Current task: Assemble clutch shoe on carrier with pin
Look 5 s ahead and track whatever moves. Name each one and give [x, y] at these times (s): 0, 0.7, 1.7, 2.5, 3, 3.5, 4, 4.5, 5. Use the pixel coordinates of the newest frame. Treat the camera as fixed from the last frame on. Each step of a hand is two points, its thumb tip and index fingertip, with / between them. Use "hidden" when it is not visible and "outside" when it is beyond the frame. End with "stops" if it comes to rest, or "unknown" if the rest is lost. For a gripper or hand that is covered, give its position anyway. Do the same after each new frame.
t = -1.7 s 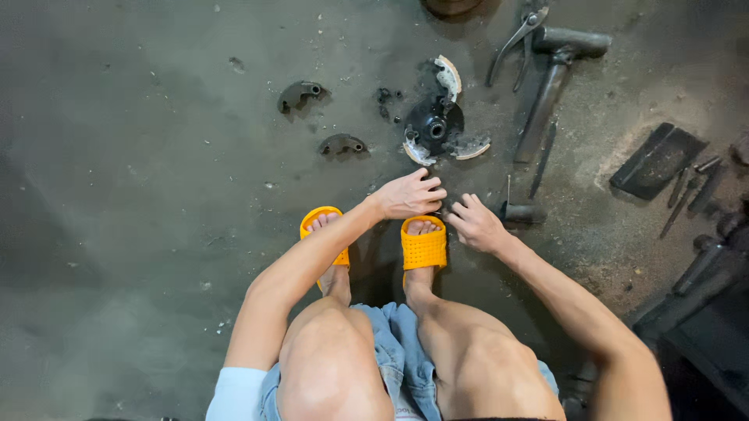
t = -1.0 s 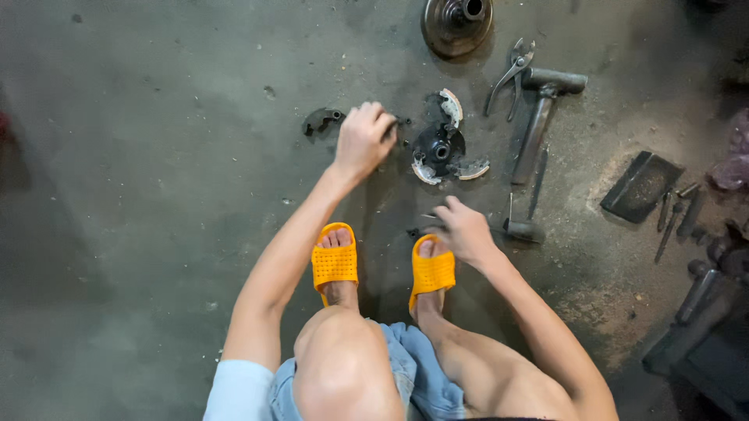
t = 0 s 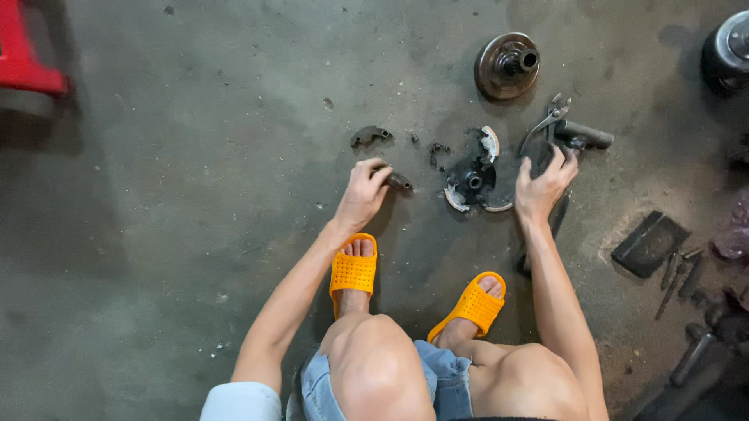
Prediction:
round clutch carrier with three pale shoes: [474, 181] [474, 181] [474, 181] [474, 181] [449, 160] [439, 183] [464, 184] stops
dark curved clutch weight: [371, 134] [380, 134] [647, 124] hidden hidden hidden hidden hidden hidden
left hand: [388, 185]/[390, 169] [371, 199]/[364, 179] [396, 193]/[398, 179] [408, 186]/[406, 178] [428, 204]/[446, 179] [416, 203]/[420, 191] [429, 152]/[425, 147] [447, 179]/[451, 172] [453, 174]/[452, 173]
right hand: [527, 164]/[552, 147] [386, 147]/[387, 129] [643, 140]/[637, 131] outside [466, 198]/[470, 171] [441, 153]/[442, 138] [491, 179]/[497, 171] [474, 188]/[479, 182] [473, 190]/[477, 184]

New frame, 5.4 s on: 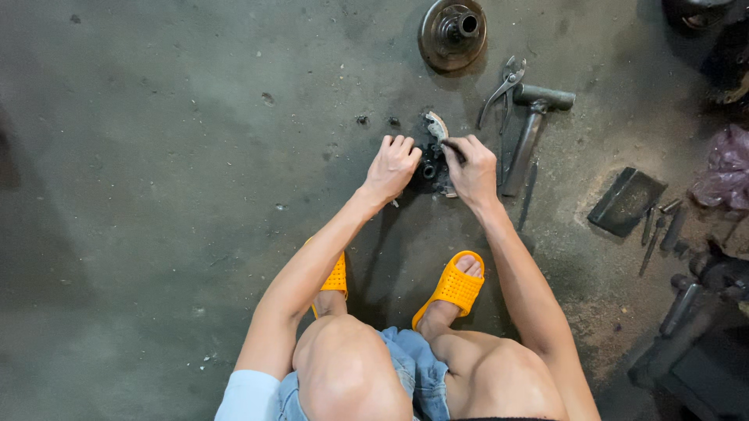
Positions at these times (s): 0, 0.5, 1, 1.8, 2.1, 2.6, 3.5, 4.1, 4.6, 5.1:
round clutch carrier with three pale shoes: [429, 170] [413, 176] [418, 176] [430, 168] [430, 169] [430, 168] [438, 166] [426, 187] [415, 187] [415, 186]
left hand: [417, 156]/[412, 159] [357, 162]/[361, 153] [377, 148]/[383, 141] [416, 158]/[415, 154] [417, 155]/[415, 154] [416, 157]/[412, 152] [429, 175]/[430, 161] [439, 198]/[452, 186] [410, 202]/[412, 161] [410, 197]/[412, 161]
right hand: [445, 148]/[443, 144] [405, 154]/[405, 140] [403, 145]/[404, 137] [427, 192]/[429, 187] [418, 190]/[423, 189] [424, 192]/[427, 183] [425, 193]/[432, 188] [471, 195]/[472, 174] [429, 225]/[437, 196] [434, 184]/[435, 169]

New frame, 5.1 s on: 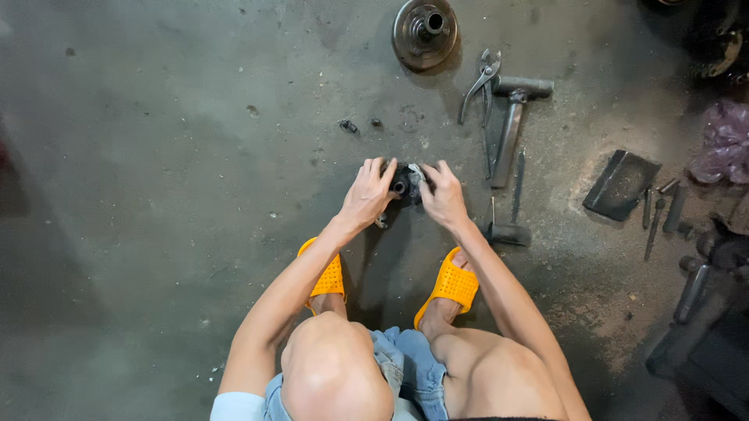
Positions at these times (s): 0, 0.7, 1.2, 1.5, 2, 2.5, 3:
round clutch carrier with three pale shoes: [400, 186] [404, 184] [406, 193] [427, 211] [419, 197] [421, 208] [418, 210]
left hand: [398, 197]/[395, 161] [382, 220]/[406, 160] [405, 224]/[400, 164] [429, 265]/[412, 166] [428, 242]/[423, 161] [436, 252]/[423, 174] [425, 264]/[403, 158]
right hand: [420, 182]/[420, 168] [422, 224]/[424, 191] [433, 176]/[433, 178] [426, 248]/[427, 179] [408, 231]/[428, 161] [412, 247]/[426, 172] [419, 253]/[419, 174]

